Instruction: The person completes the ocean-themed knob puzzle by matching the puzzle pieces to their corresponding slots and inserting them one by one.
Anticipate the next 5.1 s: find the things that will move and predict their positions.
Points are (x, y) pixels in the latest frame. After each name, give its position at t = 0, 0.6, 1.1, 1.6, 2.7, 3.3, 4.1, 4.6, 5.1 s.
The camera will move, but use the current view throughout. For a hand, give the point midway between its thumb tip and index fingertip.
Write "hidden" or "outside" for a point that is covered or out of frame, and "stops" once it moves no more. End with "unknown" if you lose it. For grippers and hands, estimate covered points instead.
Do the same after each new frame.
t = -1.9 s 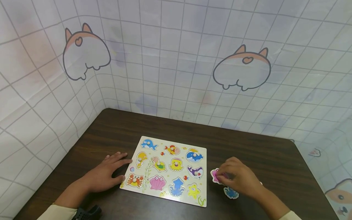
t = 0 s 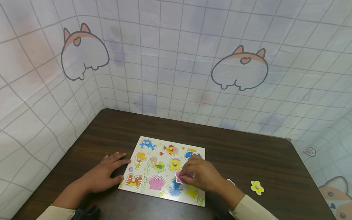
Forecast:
pink clam puzzle piece: (181, 177) (173, 178) (167, 180) (161, 181) (155, 183) stops
right hand: (180, 175) (171, 177) (166, 177) (161, 178) (153, 180) (153, 180) (166, 177) (175, 175) (187, 175)

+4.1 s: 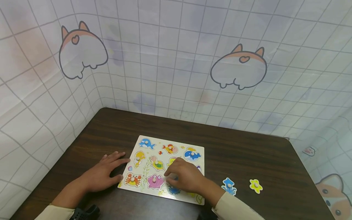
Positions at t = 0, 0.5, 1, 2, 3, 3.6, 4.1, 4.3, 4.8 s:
right hand: (165, 176) (175, 174) (186, 174) (205, 175) (220, 180) (225, 184) stops

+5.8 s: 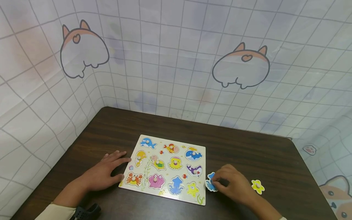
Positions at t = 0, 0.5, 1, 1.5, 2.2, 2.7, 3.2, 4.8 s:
blue squid puzzle piece: (212, 182) (204, 182) (197, 182) (189, 183) (179, 184) (176, 185) stops
right hand: (211, 180) (203, 180) (196, 179) (189, 181) (180, 182) (176, 183) (174, 183) (183, 180)

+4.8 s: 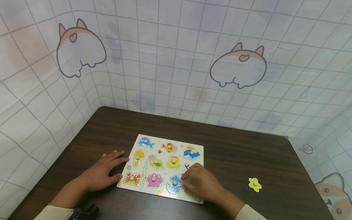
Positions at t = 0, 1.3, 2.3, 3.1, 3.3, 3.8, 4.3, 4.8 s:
right hand: (181, 179) (212, 174) (228, 173) (236, 174) (238, 174) (244, 177) (247, 179) (250, 180)

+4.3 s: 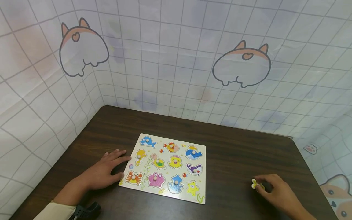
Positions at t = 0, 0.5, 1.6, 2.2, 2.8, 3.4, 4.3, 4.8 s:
yellow starfish puzzle piece: (257, 185) (258, 185) (252, 182) (243, 180) (234, 178) (226, 178) (212, 180) (205, 183)
right hand: (250, 180) (253, 181) (249, 181) (239, 180) (232, 178) (224, 178) (210, 180) (204, 182)

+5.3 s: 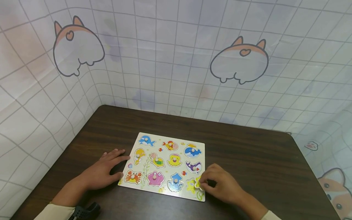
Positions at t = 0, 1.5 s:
yellow starfish puzzle piece: (200, 183) (192, 186)
right hand: (199, 182) (190, 184)

